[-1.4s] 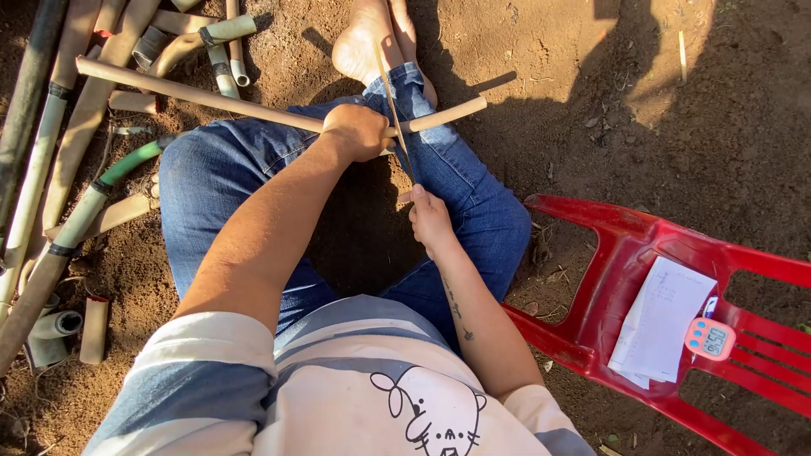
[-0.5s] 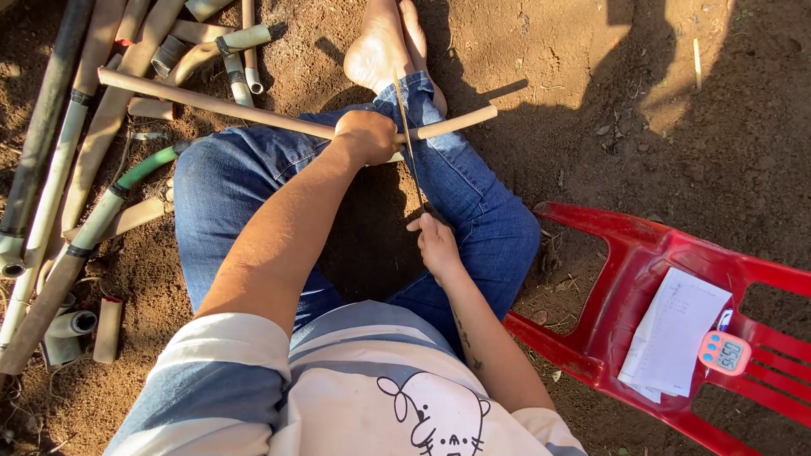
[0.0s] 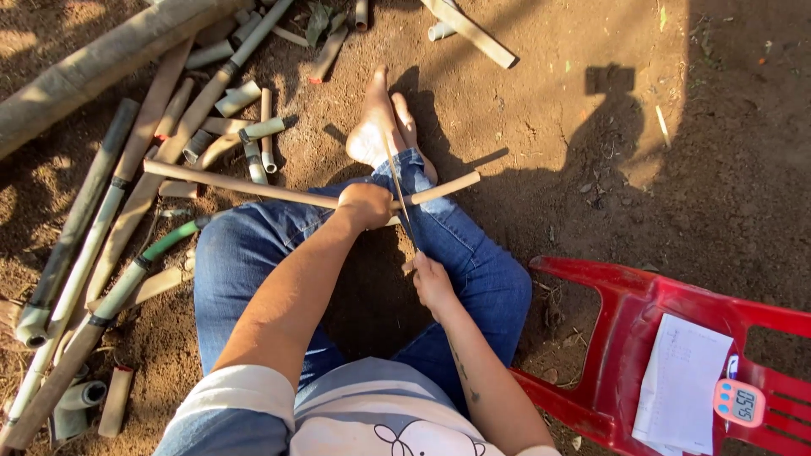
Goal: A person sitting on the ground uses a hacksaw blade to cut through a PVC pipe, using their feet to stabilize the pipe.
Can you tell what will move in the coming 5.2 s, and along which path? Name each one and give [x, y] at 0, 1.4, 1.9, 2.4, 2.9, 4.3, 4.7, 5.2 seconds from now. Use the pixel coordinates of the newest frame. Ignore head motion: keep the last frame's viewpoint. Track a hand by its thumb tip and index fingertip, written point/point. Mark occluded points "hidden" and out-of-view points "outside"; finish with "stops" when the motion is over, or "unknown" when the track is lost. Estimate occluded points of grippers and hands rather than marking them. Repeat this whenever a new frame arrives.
right hand: [423, 252]/[405, 269] [418, 253]/[402, 271] [421, 267]/[403, 286] [419, 269]/[401, 289] [415, 264]/[397, 282] [420, 254]/[403, 273] [417, 270]/[400, 291] [412, 259]/[395, 278]

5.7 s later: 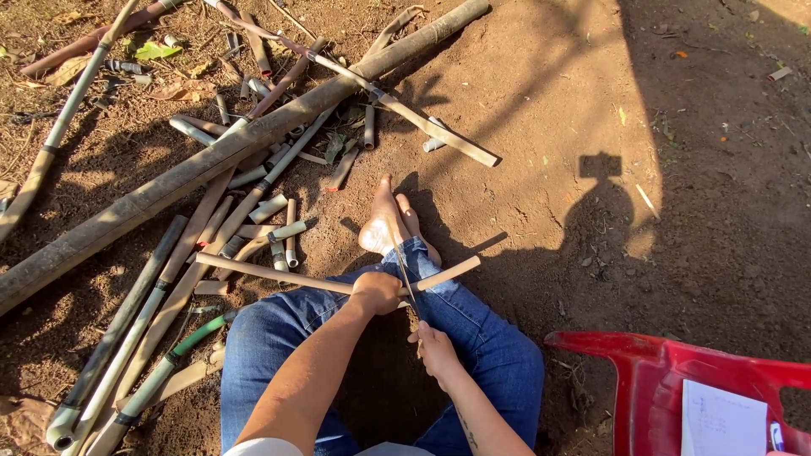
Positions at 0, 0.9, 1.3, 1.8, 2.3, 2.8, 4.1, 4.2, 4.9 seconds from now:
right hand: [424, 323]/[411, 342] [432, 332]/[419, 351] [431, 345]/[417, 367] [427, 326]/[412, 348] [423, 313]/[410, 335] [427, 334]/[414, 357] [421, 314]/[409, 338] [422, 318]/[409, 341] [427, 337]/[412, 360]

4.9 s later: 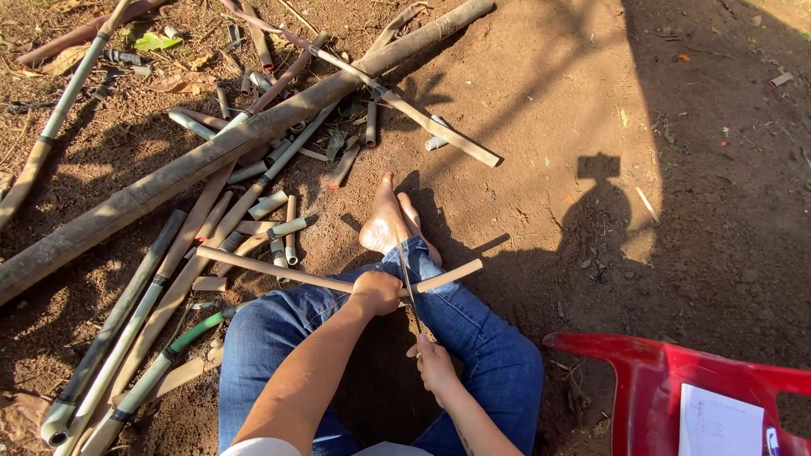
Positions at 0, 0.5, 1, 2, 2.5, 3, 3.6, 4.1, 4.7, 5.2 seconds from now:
right hand: [425, 334]/[410, 358] [421, 320]/[407, 343] [421, 315]/[408, 338] [426, 325]/[413, 349] [429, 346]/[415, 371] [426, 347]/[413, 370] [426, 347]/[415, 369] [427, 347]/[411, 370] [426, 345]/[410, 368] [421, 331]/[406, 352]

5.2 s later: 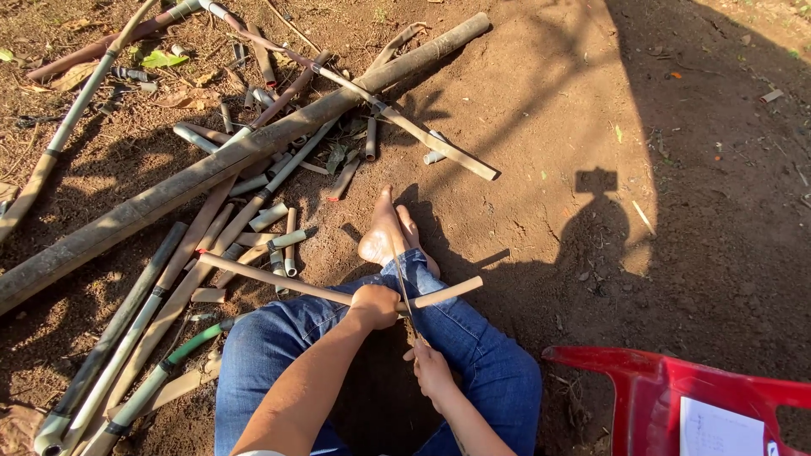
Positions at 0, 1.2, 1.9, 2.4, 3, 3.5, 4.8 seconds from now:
thin hacksaw blade: [404, 293] [407, 298] [411, 308] [407, 303] [408, 302] [403, 291] [409, 304]
right hand: [421, 340]/[406, 361] [423, 343]/[409, 364] [426, 354]/[410, 377] [421, 350]/[409, 371] [426, 346]/[410, 372] [420, 332]/[408, 356] [424, 356]/[410, 378]

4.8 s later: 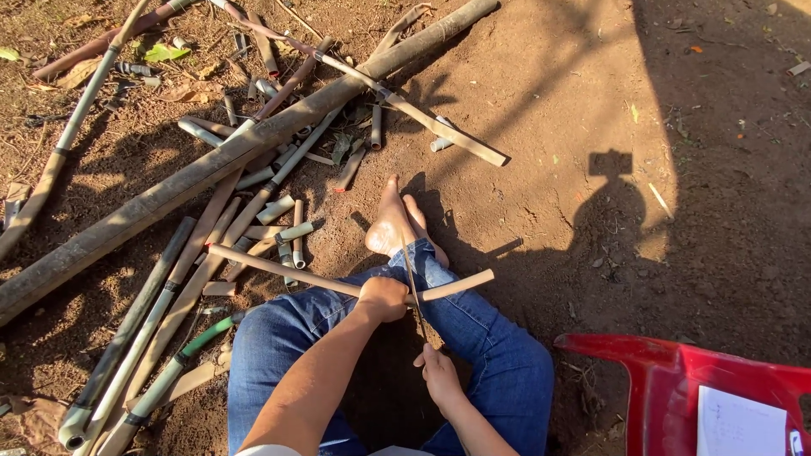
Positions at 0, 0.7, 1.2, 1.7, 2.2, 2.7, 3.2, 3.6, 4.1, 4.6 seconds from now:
thin hacksaw blade: [414, 294] [408, 309] [421, 320] [416, 309] [413, 291] [406, 282] [406, 284] [414, 299] [413, 299] [410, 292]
long tan PVC pipe: [350, 289] [322, 296] [331, 299] [337, 299] [349, 297] stops
left hand: [400, 304]/[390, 307] [401, 314]/[388, 313] [405, 321]/[393, 318] [402, 314]/[394, 312] [400, 312]/[394, 313] [395, 311]/[390, 312] stops
right hand: [430, 345]/[417, 367] [424, 354]/[410, 376] [437, 363]/[419, 383] [429, 347]/[417, 367] [428, 333]/[419, 358] [424, 324]/[413, 348] [426, 321]/[413, 344] [431, 352]/[417, 377] [430, 353]/[413, 376] [427, 342]/[412, 367]

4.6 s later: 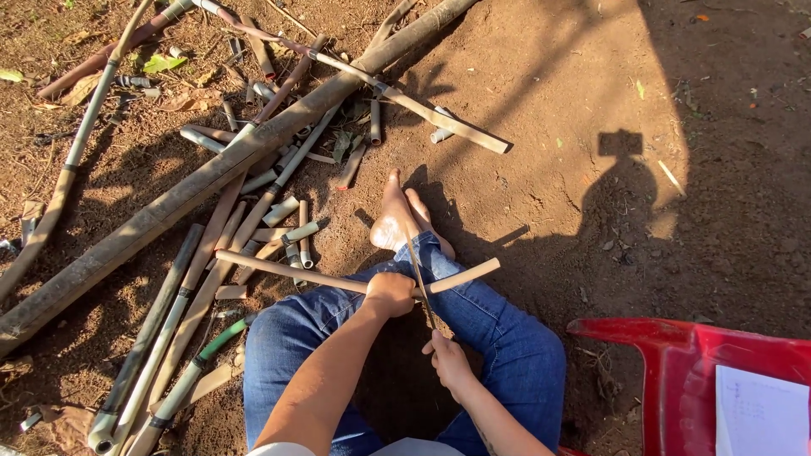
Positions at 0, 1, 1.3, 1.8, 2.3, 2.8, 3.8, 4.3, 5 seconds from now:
right hand: [439, 330]/[426, 354] [436, 311]/[425, 336] [441, 350]/[429, 372] [438, 335]/[423, 360] [434, 314]/[423, 337] [435, 309]/[424, 333] [442, 333]/[429, 358] [439, 346]/[426, 368] [436, 342]/[425, 367]

